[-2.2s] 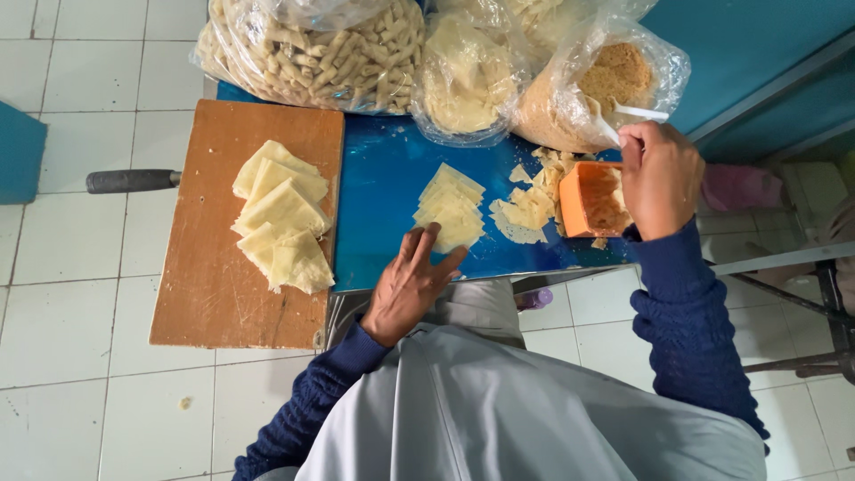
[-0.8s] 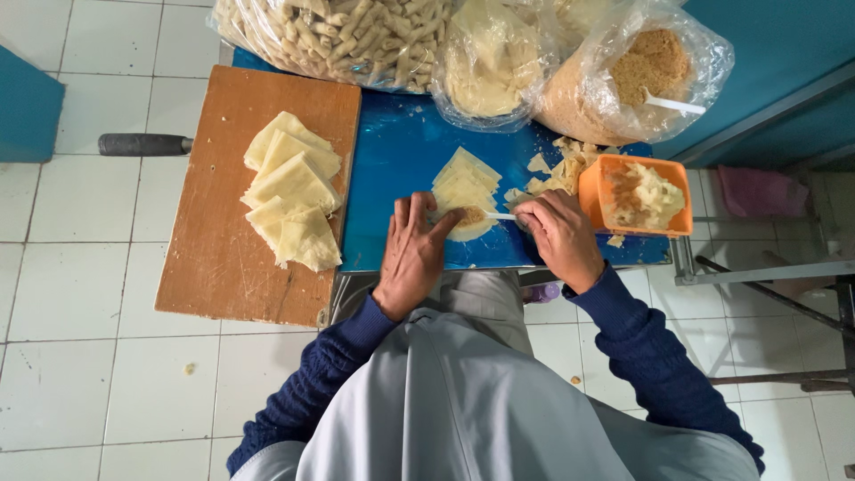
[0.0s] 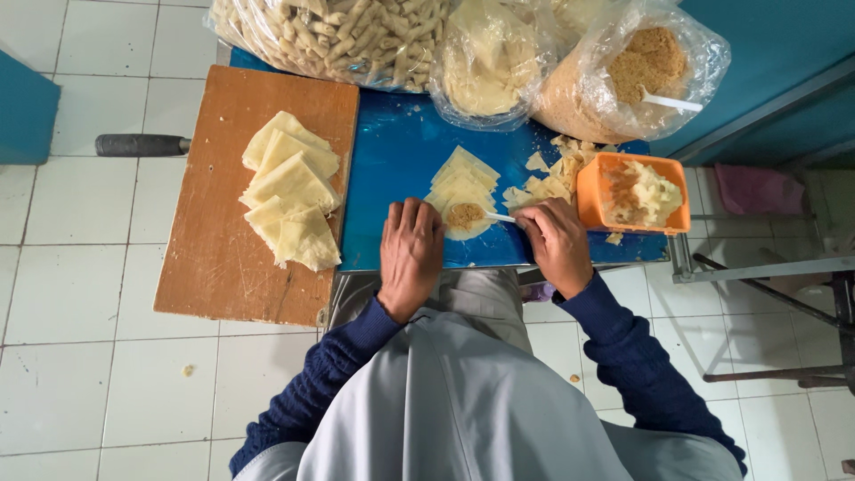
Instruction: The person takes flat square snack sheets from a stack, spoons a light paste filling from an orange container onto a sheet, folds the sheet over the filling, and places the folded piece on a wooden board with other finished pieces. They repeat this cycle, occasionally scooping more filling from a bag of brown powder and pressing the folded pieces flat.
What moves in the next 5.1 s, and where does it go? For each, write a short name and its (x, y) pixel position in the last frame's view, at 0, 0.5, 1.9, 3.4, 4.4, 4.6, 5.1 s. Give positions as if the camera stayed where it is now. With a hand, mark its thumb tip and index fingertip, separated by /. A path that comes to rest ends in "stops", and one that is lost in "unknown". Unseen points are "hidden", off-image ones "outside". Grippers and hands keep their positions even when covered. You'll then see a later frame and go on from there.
white plastic spoon: (489, 215) (488, 213) (635, 113) stops
left hand: (440, 226)/(435, 220) (443, 230)/(465, 208) (440, 226)/(441, 197) (450, 227)/(457, 217) (461, 230)/(460, 216) (460, 224)/(459, 216) (454, 219)/(458, 215)
right hand: (521, 217)/(520, 214) (519, 219)/(518, 215) (497, 227)/(495, 213) (488, 217)/(486, 200) (476, 216)/(478, 208) stops

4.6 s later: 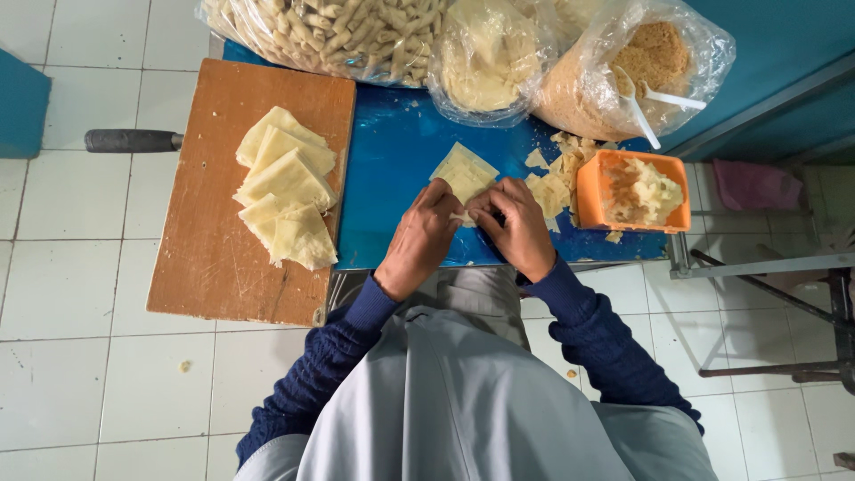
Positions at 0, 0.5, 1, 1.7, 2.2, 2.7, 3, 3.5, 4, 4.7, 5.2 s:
thin square pastry sheet: (464, 203) (463, 202) (463, 203) (463, 201) (462, 200) (461, 197) (458, 197) (458, 196) (460, 184) (495, 157) hidden
left hand: (458, 221)/(457, 213) (452, 216)/(456, 212) (457, 220)/(455, 213) (457, 216)/(455, 208) (457, 211)/(454, 205) (454, 206)/(452, 202) (451, 211)/(455, 196) (452, 204)/(454, 193) (456, 241)/(461, 214) (464, 248)/(465, 213) (464, 251)/(472, 219)
right hand: (473, 214)/(475, 205) (471, 212)/(474, 204) (473, 213)/(474, 204) (469, 211)/(469, 203) (468, 212)/(471, 205) (463, 214)/(466, 203) (464, 207)/(468, 199) (466, 206)/(471, 197) (490, 200)/(468, 167) (500, 146)/(504, 101) (665, 45)/(657, 34)

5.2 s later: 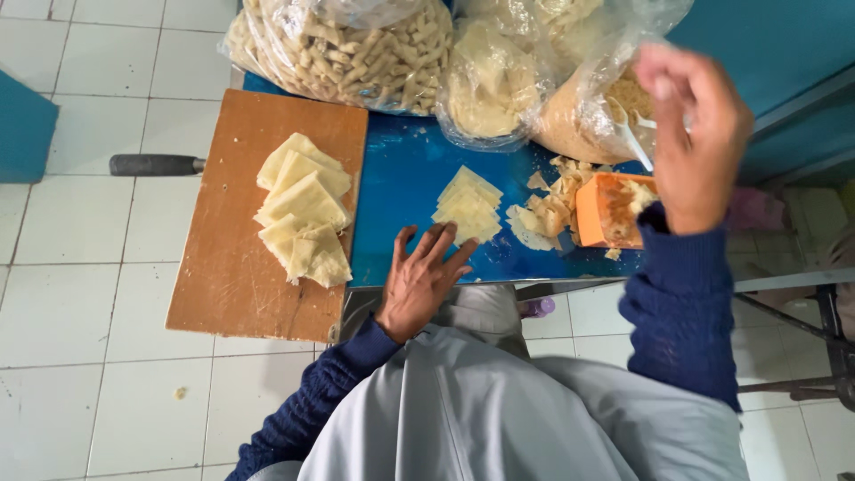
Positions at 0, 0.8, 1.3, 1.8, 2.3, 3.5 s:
white plastic spoon: (629, 135) (622, 128) (636, 134) (488, 226) (490, 230) (626, 112)
left hand: (468, 270)/(476, 239) (443, 242)/(430, 225) (437, 237)/(426, 233) (439, 235)/(428, 227) (441, 227)/(438, 230) (441, 230)/(443, 203)
right hand: (654, 78)/(646, 68) (641, 146)/(644, 139) (662, 168)/(658, 157) (518, 238)/(515, 229) (533, 242)/(527, 234) (498, 229)/(504, 226)

